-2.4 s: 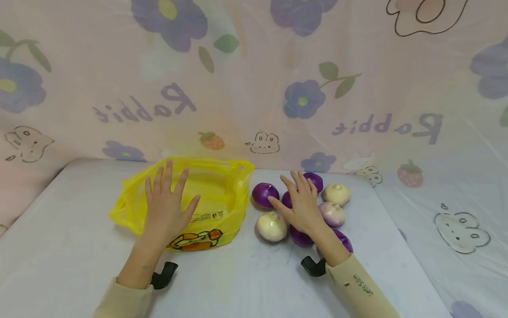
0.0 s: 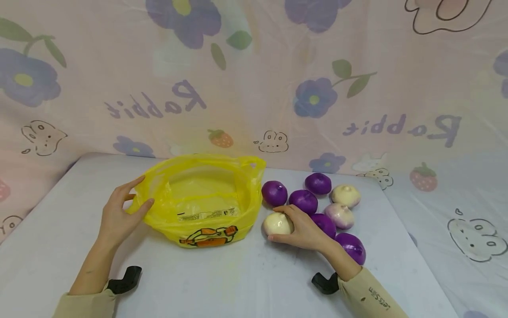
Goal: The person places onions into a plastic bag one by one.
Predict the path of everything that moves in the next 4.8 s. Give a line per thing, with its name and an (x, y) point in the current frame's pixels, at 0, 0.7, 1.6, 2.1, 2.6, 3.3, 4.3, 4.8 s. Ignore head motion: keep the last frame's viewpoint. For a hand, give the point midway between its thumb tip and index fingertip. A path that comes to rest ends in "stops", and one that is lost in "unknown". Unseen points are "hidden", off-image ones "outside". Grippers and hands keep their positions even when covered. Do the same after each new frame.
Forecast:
white onion: (278, 226) (282, 216) (288, 193) (284, 178) (271, 171) (245, 172) (224, 195) (224, 201)
right hand: (274, 226) (279, 215) (285, 192) (281, 176) (268, 169) (239, 169) (220, 194) (221, 201)

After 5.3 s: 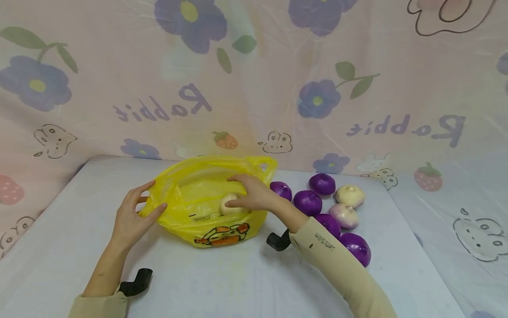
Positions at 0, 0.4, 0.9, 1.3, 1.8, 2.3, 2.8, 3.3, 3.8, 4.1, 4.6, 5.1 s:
purple onion: (280, 192) (280, 192) (280, 192) (280, 192) (280, 192) (280, 192) (281, 189) (282, 189) (285, 181) (292, 171) (289, 161) (268, 148)
right hand: (228, 193) (237, 181) (259, 170) (279, 170) (281, 181) (280, 187) (280, 189) (281, 191) (286, 182) (293, 171) (292, 161) (272, 148)

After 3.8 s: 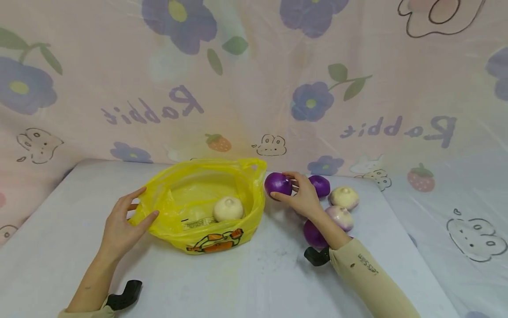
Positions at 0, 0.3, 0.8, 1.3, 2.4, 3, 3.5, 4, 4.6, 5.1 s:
purple onion: (278, 185) (284, 175) (281, 165) (260, 152) (219, 171) (218, 181) (219, 184) (222, 187) stops
right hand: (280, 184) (287, 174) (285, 163) (265, 150) (219, 168) (218, 178) (219, 182) (220, 181) (230, 167) (261, 157)

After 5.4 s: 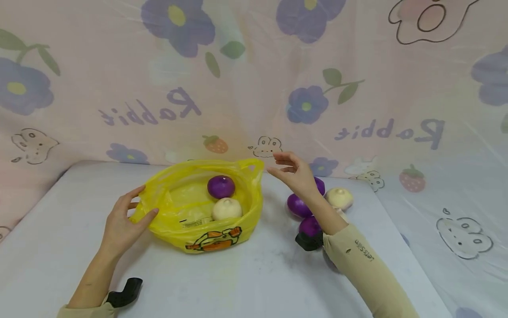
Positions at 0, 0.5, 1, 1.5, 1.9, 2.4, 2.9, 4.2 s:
purple onion: (299, 205) (299, 205) (299, 205) (299, 205) (299, 205) (299, 205) (299, 206) (288, 192)
right hand: (273, 162) (287, 169) (295, 176) (300, 185) (303, 192) (302, 197) (295, 201) (283, 188)

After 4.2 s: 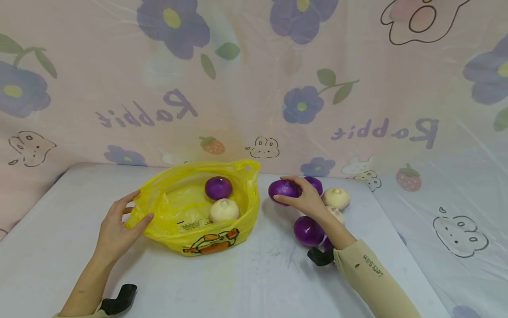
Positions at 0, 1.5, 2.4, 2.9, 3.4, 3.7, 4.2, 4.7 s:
purple onion: (284, 192) (243, 180) (213, 182) (202, 191) (196, 200) (195, 204) (194, 208) (194, 208)
right hand: (280, 188) (241, 176) (208, 179) (196, 189) (191, 198) (189, 201) (199, 194) (215, 190)

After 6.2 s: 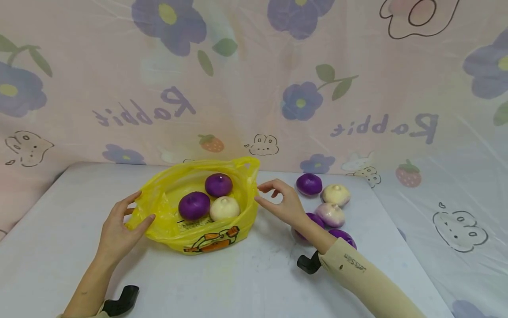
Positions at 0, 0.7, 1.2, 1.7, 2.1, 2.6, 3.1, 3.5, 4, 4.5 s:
purple onion: (308, 226) (308, 226) (308, 226) (308, 226) (308, 226) (308, 226) (306, 228) (301, 228) (287, 221) (270, 210)
right hand: (261, 195) (279, 199) (288, 204) (294, 210) (294, 214) (293, 218) (292, 224) (286, 224) (273, 215) (256, 205)

